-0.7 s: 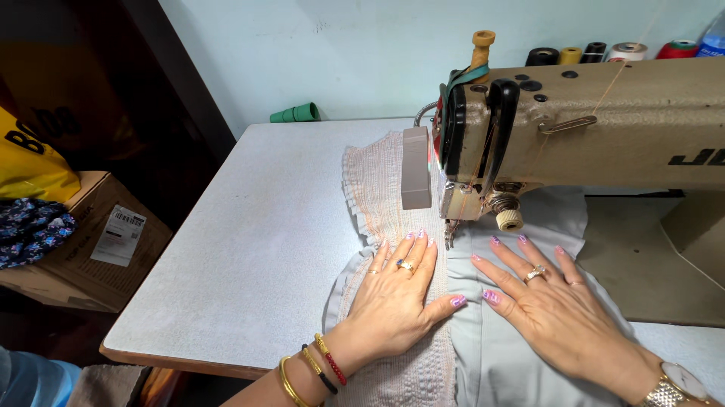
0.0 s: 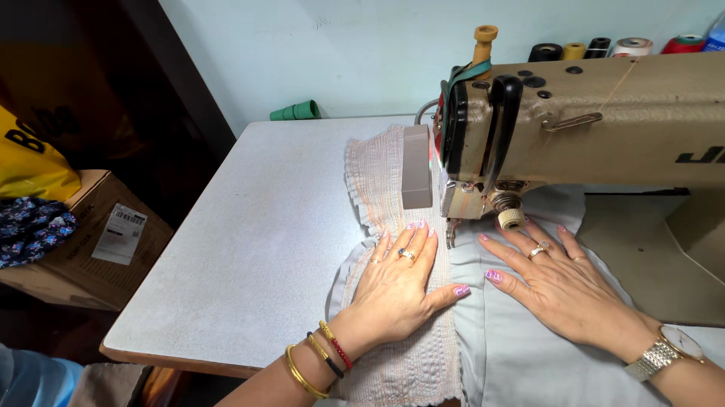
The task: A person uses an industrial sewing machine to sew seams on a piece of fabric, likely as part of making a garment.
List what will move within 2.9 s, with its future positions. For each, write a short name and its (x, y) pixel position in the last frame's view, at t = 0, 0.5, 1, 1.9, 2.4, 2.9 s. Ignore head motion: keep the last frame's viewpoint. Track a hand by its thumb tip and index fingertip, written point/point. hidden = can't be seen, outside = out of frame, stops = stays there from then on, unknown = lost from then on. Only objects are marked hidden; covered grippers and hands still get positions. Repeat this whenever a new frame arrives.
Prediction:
light grey garment with smocked waistband: (457, 269) (456, 255) (455, 236) (452, 223) (451, 218) (450, 208)
left hand: (464, 288)/(434, 235) (462, 274)/(432, 221) (461, 255)/(435, 215) (464, 307)/(439, 239) (463, 314)/(437, 231) (460, 297)/(436, 215)
right hand: (496, 280)/(482, 240) (493, 262)/(483, 226) (488, 242)/(482, 219) (487, 285)/(478, 242) (485, 276)/(478, 234) (483, 252)/(481, 222)

